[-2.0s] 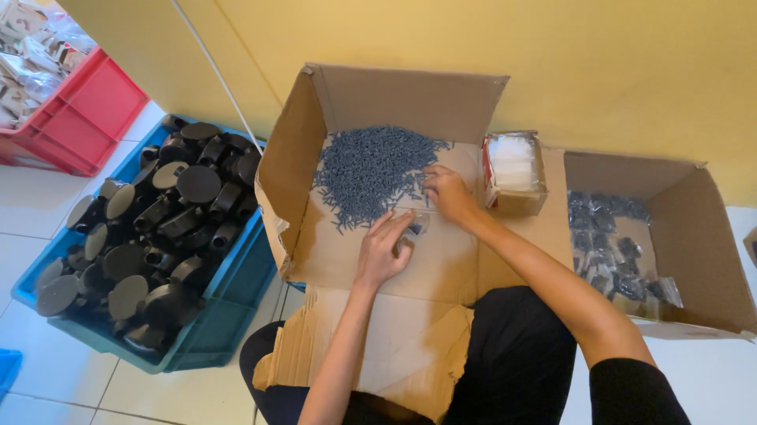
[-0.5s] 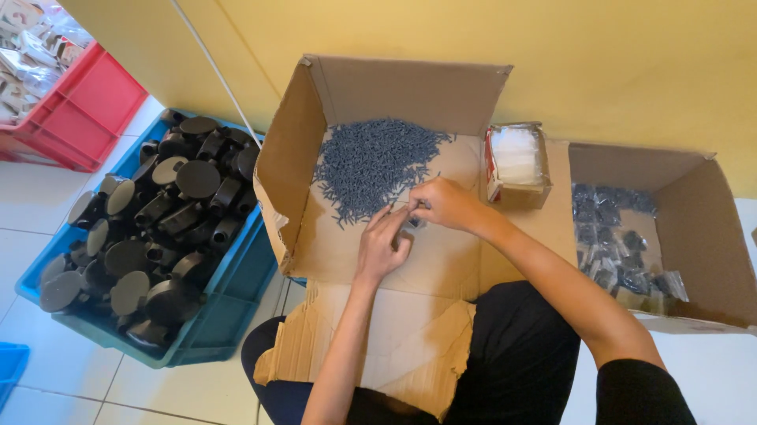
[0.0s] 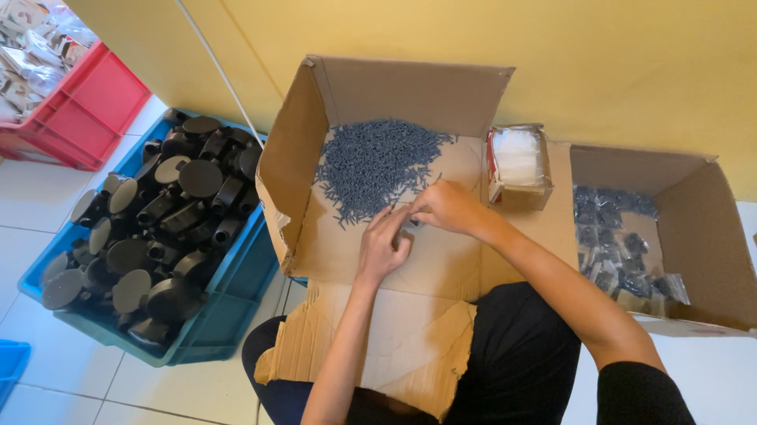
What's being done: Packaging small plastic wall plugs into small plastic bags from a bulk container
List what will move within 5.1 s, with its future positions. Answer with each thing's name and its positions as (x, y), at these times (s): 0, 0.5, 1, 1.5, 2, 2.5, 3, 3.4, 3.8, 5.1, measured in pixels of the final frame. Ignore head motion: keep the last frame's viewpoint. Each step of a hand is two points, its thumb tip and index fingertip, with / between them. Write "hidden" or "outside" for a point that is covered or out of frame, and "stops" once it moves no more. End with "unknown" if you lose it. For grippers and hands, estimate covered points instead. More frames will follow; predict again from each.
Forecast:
pinch of gray wall plugs: hidden hidden hidden (425, 184) (426, 186) (418, 190) (411, 195) (413, 202) (409, 211) hidden
right hand: (415, 217)/(410, 219) (420, 235)/(412, 228) (429, 191)/(420, 192) (435, 186)/(428, 188) (432, 187)/(427, 188) (418, 186)/(416, 182) (410, 201)/(403, 193) (411, 208)/(408, 205) (411, 217)/(412, 216) (437, 185)/(434, 183)

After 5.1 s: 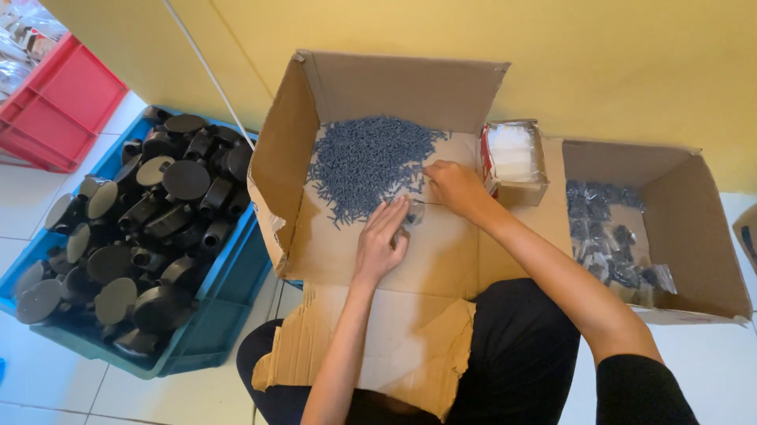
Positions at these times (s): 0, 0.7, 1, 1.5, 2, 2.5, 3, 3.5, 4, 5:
pinch of gray wall plugs: hidden (417, 188) (417, 188) (419, 192) (418, 190) (417, 189) (414, 201) (414, 210) hidden hidden
right hand: (432, 182)/(429, 180) (421, 187)/(425, 190) (423, 187)/(426, 188) (423, 192)/(426, 187) (425, 195)/(426, 190) (424, 188)/(416, 176) (418, 208)/(417, 209) (417, 223)/(416, 222) (411, 237)/(415, 231) (414, 236)/(415, 229)

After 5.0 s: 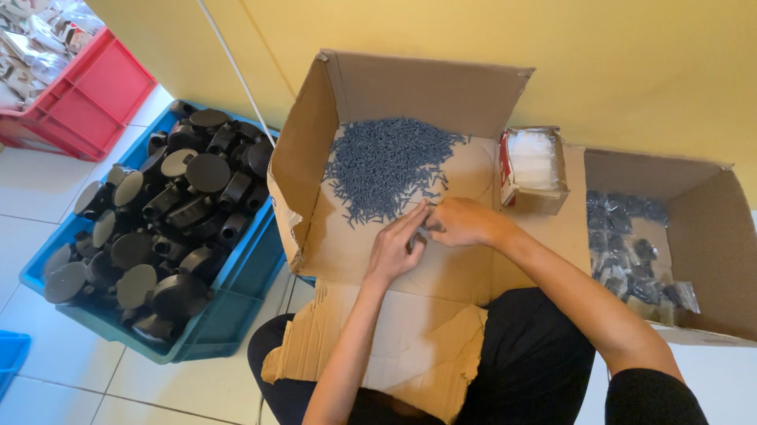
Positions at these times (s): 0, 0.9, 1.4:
right hand: (429, 239)/(430, 232) (443, 176)/(437, 163) (446, 170)/(441, 159)

